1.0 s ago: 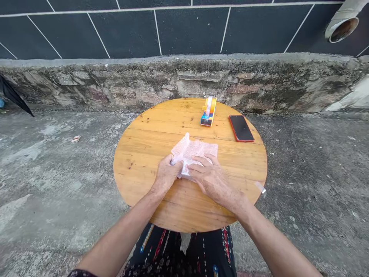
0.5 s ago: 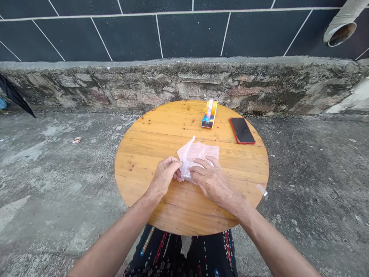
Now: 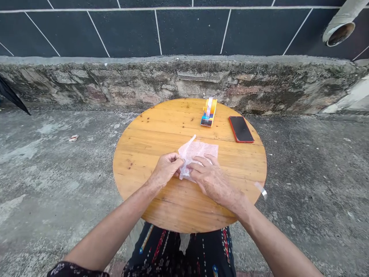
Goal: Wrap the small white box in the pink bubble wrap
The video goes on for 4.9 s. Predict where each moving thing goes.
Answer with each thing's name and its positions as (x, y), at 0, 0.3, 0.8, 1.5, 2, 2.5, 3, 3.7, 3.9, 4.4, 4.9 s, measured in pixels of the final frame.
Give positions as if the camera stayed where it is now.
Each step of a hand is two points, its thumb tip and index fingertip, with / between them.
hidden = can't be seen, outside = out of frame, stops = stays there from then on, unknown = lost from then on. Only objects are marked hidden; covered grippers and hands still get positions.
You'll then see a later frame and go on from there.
left hand: (185, 161)/(181, 165) (187, 166)/(185, 171) (188, 168)/(188, 174) (188, 181)/(195, 172) (188, 180)/(196, 175) (189, 180)/(196, 177) (190, 179)/(196, 177) (191, 181)/(199, 176) (191, 182)/(199, 176) (191, 182)/(199, 177) (187, 185)/(198, 176)
right hand: (194, 176)/(186, 176) (194, 175)/(188, 179) (196, 173)/(189, 174) (201, 175)/(193, 176) (216, 170)/(209, 169) (205, 167)/(201, 162) (208, 169)/(206, 164) (214, 177)/(216, 178) (210, 175)/(211, 180) (202, 170)/(204, 177) (197, 169)/(196, 174)

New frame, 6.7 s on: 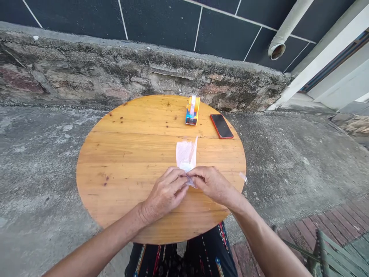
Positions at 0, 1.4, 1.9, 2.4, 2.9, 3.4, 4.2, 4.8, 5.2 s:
pink bubble wrap: (187, 158) (188, 159) (187, 160) (187, 160) (188, 160) (188, 160) (187, 167) stops
small white box: hidden (189, 174) (188, 175) (187, 177) (188, 176) (189, 177) (187, 181) (185, 179) (185, 176)
left hand: (184, 185)/(191, 183) (184, 169)/(190, 169) (182, 170)/(187, 165) (181, 192)/(188, 170) (182, 191)/(192, 173) (182, 183)/(192, 176) (181, 185)/(195, 175) (181, 182)/(192, 173) (181, 182)/(190, 171)
right hand: (195, 178)/(185, 182) (191, 182)/(186, 175) (191, 182)/(187, 176) (191, 181)/(187, 174) (191, 181)/(191, 157) (191, 181)/(189, 159) (188, 178)/(185, 161) (187, 168)/(184, 158) (189, 184)/(187, 161)

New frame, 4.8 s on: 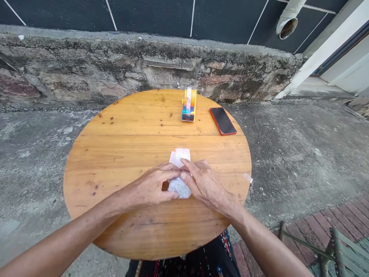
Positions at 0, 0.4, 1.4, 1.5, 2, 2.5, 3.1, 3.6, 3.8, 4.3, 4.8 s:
small white box: (180, 186) (180, 182) (179, 180) (179, 178) (178, 169) (178, 167) (177, 169) (177, 173) stops
left hand: (176, 190)/(188, 179) (176, 190)/(186, 176) (176, 189)/(182, 170) (176, 188)/(182, 169) (178, 176)/(183, 167) (177, 162)/(176, 162) (174, 163)/(175, 168) (172, 169)/(174, 167) stops
right hand: (182, 174)/(179, 162) (185, 192)/(181, 165) (182, 183)/(177, 174) (182, 185)/(176, 169) (181, 175)/(176, 161) (181, 163)/(180, 161) (180, 163)/(180, 163) (194, 185)/(192, 176) (189, 182)/(187, 179) (192, 171)/(181, 163) (184, 152)/(183, 149)

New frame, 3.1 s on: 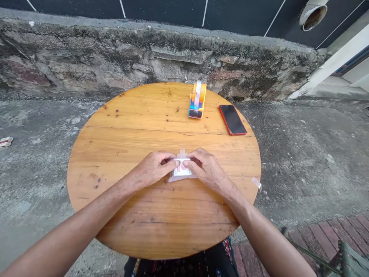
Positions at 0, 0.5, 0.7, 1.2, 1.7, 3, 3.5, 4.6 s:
left hand: (179, 162)/(179, 167) (177, 168)/(178, 166) (177, 168)/(179, 167) (177, 169)/(179, 168) (179, 169)/(178, 169) stops
right hand: (185, 162)/(185, 162) (199, 187)/(197, 177) (194, 183)/(191, 180) (198, 172)/(187, 162) (190, 150)/(188, 147) (184, 153)/(184, 157) (184, 159)/(183, 165) (186, 157)/(185, 163)

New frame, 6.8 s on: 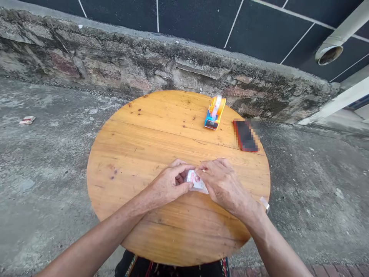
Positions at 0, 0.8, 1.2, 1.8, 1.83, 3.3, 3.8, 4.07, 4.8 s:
left hand: (190, 184)/(198, 170) (189, 185)/(199, 174) (190, 185)/(198, 172) (187, 190)/(194, 166) (188, 190)/(195, 167) (192, 185)/(195, 168) (185, 189)/(187, 161) (187, 186)/(192, 166) (180, 174)/(185, 163)
right hand: (205, 176)/(196, 177) (209, 181)/(194, 173) (218, 178)/(205, 170) (211, 178)/(201, 164) (210, 178)/(201, 165) (201, 186)/(205, 164) (199, 191)/(206, 163) (199, 188)/(205, 163) (204, 190)/(210, 163)

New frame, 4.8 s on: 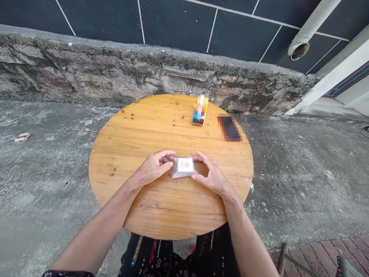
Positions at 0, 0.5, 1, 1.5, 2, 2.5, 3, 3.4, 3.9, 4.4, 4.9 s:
left hand: (171, 164)/(176, 155) (175, 164)/(180, 158) (173, 162)/(177, 156) (174, 161)/(178, 159) (175, 161)/(178, 161) (176, 160)/(178, 161) (175, 160)/(179, 160) (175, 162)/(181, 162) (171, 162)/(178, 157) (176, 164)/(182, 158) (177, 171)/(185, 160)
right hand: (194, 175)/(196, 151) (192, 173)/(194, 152) (190, 175)/(193, 153) (191, 173)/(193, 155) (190, 173)/(191, 155) (188, 176)/(190, 156) (188, 176)/(190, 156) (188, 176)/(190, 157) (201, 166)/(197, 161) (192, 162)/(186, 158) (199, 158)/(193, 152)

